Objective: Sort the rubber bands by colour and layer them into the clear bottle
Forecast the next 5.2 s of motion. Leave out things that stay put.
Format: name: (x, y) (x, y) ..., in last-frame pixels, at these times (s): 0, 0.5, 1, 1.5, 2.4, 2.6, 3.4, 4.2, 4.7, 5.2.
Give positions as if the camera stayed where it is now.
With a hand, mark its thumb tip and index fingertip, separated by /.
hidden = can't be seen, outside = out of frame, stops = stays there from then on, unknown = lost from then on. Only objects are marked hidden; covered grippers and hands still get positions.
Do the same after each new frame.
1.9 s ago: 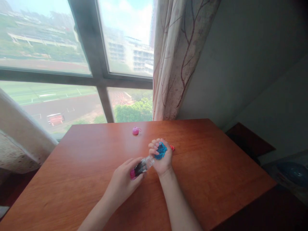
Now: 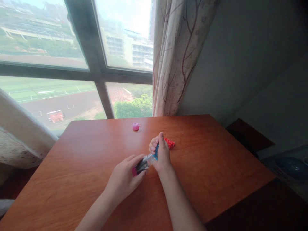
bunch of blue rubber bands: (156, 152) (154, 150) (155, 149) (154, 151) (152, 153) (151, 152) (150, 158) (151, 154) (150, 155) (154, 154)
left hand: (143, 170)/(147, 163) (145, 169)/(147, 160) (146, 167)/(147, 160) (143, 170)/(146, 167) (144, 169)/(146, 165) (144, 169)/(146, 162) (144, 172)/(147, 166) (145, 168)/(147, 163) (145, 169)/(147, 164) (146, 171)/(146, 169)
right hand: (162, 133)/(157, 144) (163, 134)/(156, 144) (162, 134)/(156, 144) (158, 133)/(155, 142) (157, 135)/(153, 141) (156, 136)/(151, 141) (157, 135)/(154, 144) (157, 135)/(153, 141) (155, 136)/(151, 141) (160, 135)/(157, 138)

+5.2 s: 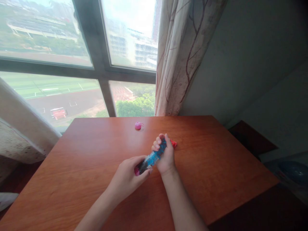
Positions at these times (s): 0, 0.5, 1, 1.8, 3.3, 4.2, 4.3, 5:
bunch of blue rubber bands: (157, 153) (154, 155) (154, 158) (151, 157) (149, 156) (153, 159) (153, 160) (147, 156)
left hand: (149, 170)/(149, 168) (148, 170)/(150, 167) (148, 172)/(150, 168) (148, 167)/(149, 160) (148, 164)/(149, 153) (145, 169)/(151, 158) (145, 168)/(150, 157) (147, 163)/(149, 152)
right hand: (164, 135)/(160, 138) (162, 134)/(157, 138) (162, 134)/(155, 140) (153, 151)/(152, 140) (152, 146)/(147, 144) (171, 133)/(155, 133) (170, 135)/(153, 134) (155, 146)/(147, 134)

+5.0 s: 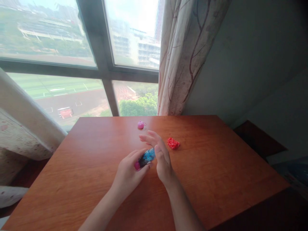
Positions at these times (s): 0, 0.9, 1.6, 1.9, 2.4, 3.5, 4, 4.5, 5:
bunch of blue rubber bands: (150, 155) (148, 151) (148, 152) (146, 153) (149, 164) (146, 164) (144, 159) (145, 159) (147, 161)
left hand: (149, 162)/(151, 152) (148, 160)/(149, 149) (147, 159)/(149, 148) (146, 160)/(149, 149) (148, 169)/(156, 156) (147, 167)/(155, 157) (148, 162)/(151, 152) (148, 163)/(151, 153) (150, 165)/(154, 155)
right hand: (157, 145)/(150, 133) (154, 148)/(154, 137) (157, 148)/(152, 148) (160, 165)/(148, 152) (166, 182)/(151, 169) (165, 193)/(148, 175) (181, 142)/(178, 140) (163, 140)/(172, 138) (168, 137)/(168, 139)

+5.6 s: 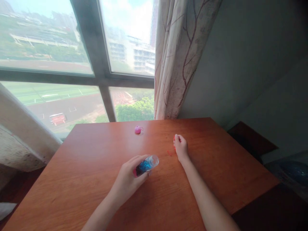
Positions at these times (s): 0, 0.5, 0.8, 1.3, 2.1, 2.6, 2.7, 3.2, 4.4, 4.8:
bunch of red rubber bands: (175, 141) (175, 142) (175, 142) (176, 142) (173, 145) (168, 150) (169, 151) (169, 152) (164, 153) (165, 153)
right hand: (176, 135)/(173, 141) (166, 144)/(166, 147) (165, 144)/(165, 148) (171, 138)/(170, 146) (171, 137)/(170, 143) (165, 141)/(165, 146) (166, 141)/(165, 146) (166, 142)/(166, 148) (160, 143)/(160, 149) (160, 143)/(161, 150)

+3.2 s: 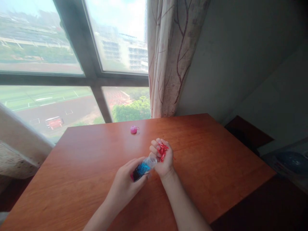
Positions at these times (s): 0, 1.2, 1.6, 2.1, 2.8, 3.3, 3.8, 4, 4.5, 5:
bunch of red rubber bands: (162, 151) (157, 153) (158, 153) (159, 154) (160, 154) (161, 154) (162, 152) (160, 153) (156, 152) (155, 156)
left hand: (146, 174)/(150, 162) (146, 173)/(148, 161) (145, 173)/(148, 160) (145, 173)/(148, 160) (146, 174)/(150, 163) (145, 175)/(148, 165) (144, 177)/(149, 169) (146, 175)/(150, 168) (147, 173)/(150, 162) (145, 177)/(151, 166)
right hand: (162, 141)/(162, 147) (155, 142)/(156, 149) (156, 142)/(157, 149) (156, 142)/(158, 148) (160, 141)/(161, 145) (162, 139)/(162, 144) (162, 138)/(161, 143) (161, 138)/(160, 144) (160, 137)/(157, 148) (155, 139)/(154, 149)

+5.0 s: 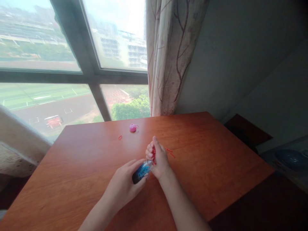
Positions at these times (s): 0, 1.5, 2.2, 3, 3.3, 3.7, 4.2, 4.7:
bunch of red rubber bands: (154, 155) (154, 158) (151, 155) (149, 159) (151, 158) (154, 155) (152, 157) (151, 158)
right hand: (154, 137)/(153, 147) (160, 136)/(158, 151) (155, 140)/(150, 148) (147, 155)/(149, 149) (150, 152)/(150, 148) (159, 139)/(153, 143) (156, 139)/(149, 145) (152, 151)/(151, 141)

